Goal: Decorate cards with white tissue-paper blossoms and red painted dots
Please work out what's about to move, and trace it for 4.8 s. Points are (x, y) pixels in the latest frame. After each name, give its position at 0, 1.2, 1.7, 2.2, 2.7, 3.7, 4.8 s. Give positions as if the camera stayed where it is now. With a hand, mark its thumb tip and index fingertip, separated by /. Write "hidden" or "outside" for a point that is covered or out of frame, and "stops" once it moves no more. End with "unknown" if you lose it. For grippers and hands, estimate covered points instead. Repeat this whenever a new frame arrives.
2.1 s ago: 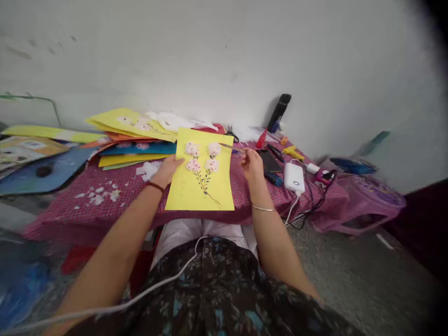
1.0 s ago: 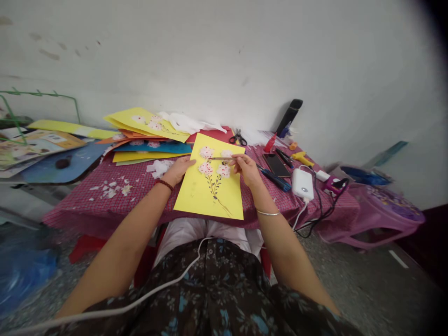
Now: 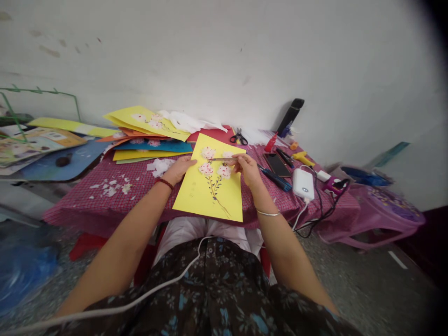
thin wooden paintbrush: (226, 159) (241, 159) (242, 158) (239, 160) (240, 157) (239, 155) (211, 164)
left hand: (201, 163)/(203, 161) (197, 159)/(199, 158) (197, 159)/(199, 157) (197, 160)/(199, 158) (197, 159)/(199, 157) (197, 158)/(197, 157) (196, 156)/(195, 156)
right hand: (238, 156)/(234, 157) (261, 150)/(255, 158) (259, 151)/(254, 157) (254, 151)/(250, 157) (255, 150)/(250, 156) (250, 151)/(247, 155) (218, 158)/(215, 162)

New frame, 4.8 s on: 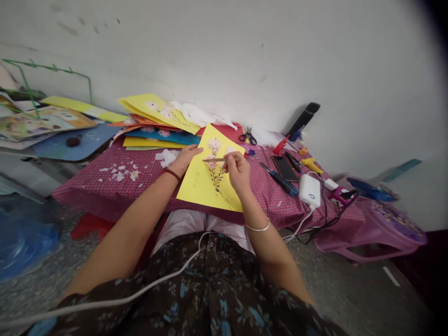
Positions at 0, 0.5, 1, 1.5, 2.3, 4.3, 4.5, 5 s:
yellow card with four blossoms: (216, 168) (219, 167) (220, 166) (220, 163) (216, 155) (207, 170) (211, 169) (221, 167)
thin wooden paintbrush: (221, 160) (228, 156) (229, 161) (235, 156) (257, 156) (268, 142) stops
left hand: (206, 150)/(204, 150) (206, 152)/(204, 150) (207, 151)/(206, 150) (206, 150)/(204, 149) (200, 146)/(198, 145) (193, 152)/(189, 153) (196, 151)/(192, 152) (209, 146)/(209, 151)
right hand: (229, 154)/(225, 158) (235, 155)/(231, 157) (233, 161)/(230, 162) (245, 160)/(241, 160) (271, 159)/(263, 159) (280, 140)/(274, 144) stops

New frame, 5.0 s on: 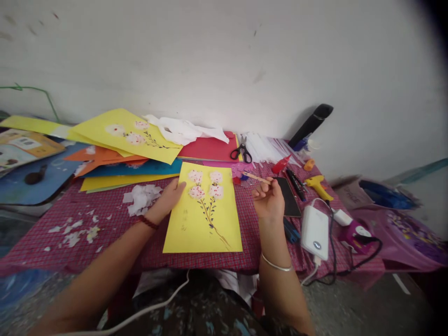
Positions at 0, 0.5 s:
thin wooden paintbrush: (258, 178) (233, 177)
left hand: (188, 182)/(190, 183) (205, 205)/(209, 206)
right hand: (274, 178)/(268, 181) (245, 183)/(240, 179)

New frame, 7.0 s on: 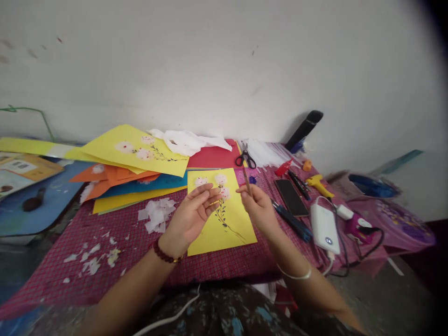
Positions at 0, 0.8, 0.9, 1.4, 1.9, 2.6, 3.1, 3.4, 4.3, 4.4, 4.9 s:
thin wooden paintbrush: (248, 183) (232, 186) (232, 184) (229, 187) (212, 196) (219, 193) (265, 171) (264, 175) (243, 192) stops
left hand: (212, 192)/(211, 186) (223, 194)/(224, 192) (222, 197)/(225, 194) (223, 203)/(226, 196) (225, 203)/(219, 206) (218, 190)/(207, 204) (249, 295)/(250, 293) (243, 288)/(259, 289) (236, 268)/(247, 259) stops
right hand: (243, 193)/(237, 195) (228, 191)/(226, 195) (226, 190)/(224, 193) (224, 194)/(222, 194) (213, 206)/(219, 203) (223, 206)/(219, 199) (277, 172)/(264, 171) (270, 179)/(260, 172) (246, 187)/(243, 192) stops

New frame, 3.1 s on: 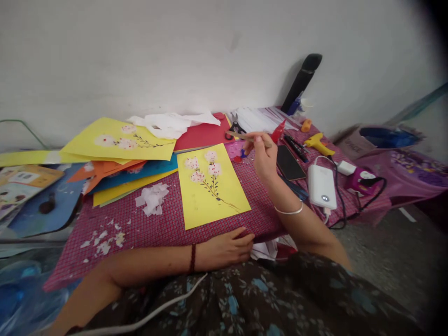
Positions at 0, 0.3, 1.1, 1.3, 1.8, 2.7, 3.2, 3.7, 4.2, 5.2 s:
thin wooden paintbrush: (244, 137) (247, 143) (231, 165) (231, 165) (231, 165) (227, 171) (232, 165) (227, 169) (229, 166) (254, 150)
left hand: (245, 255)/(247, 253) (240, 250)/(255, 249) (233, 235)/(242, 226) stops
right hand: (256, 135)/(244, 138) (253, 145)/(243, 140) (233, 159)/(232, 165) (233, 159)/(231, 165) (235, 160)/(232, 166) (230, 172)/(224, 171) (237, 164)/(231, 164) (228, 169)/(223, 172) (231, 164)/(228, 168) (257, 144)/(254, 150)

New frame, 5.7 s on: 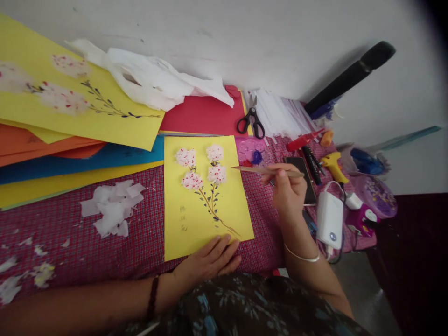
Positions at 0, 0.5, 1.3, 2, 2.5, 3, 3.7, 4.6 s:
thin wooden paintbrush: (265, 171) (244, 176) (269, 169) (273, 163) (260, 170) (247, 173) (248, 171) (238, 182)
right hand: (279, 169)/(269, 169) (253, 179)/(245, 174) (284, 167)/(273, 166) (280, 160)/(272, 162) (275, 164)/(269, 170) (260, 170)/(254, 172) (261, 168)/(251, 168) (243, 186)/(237, 182)

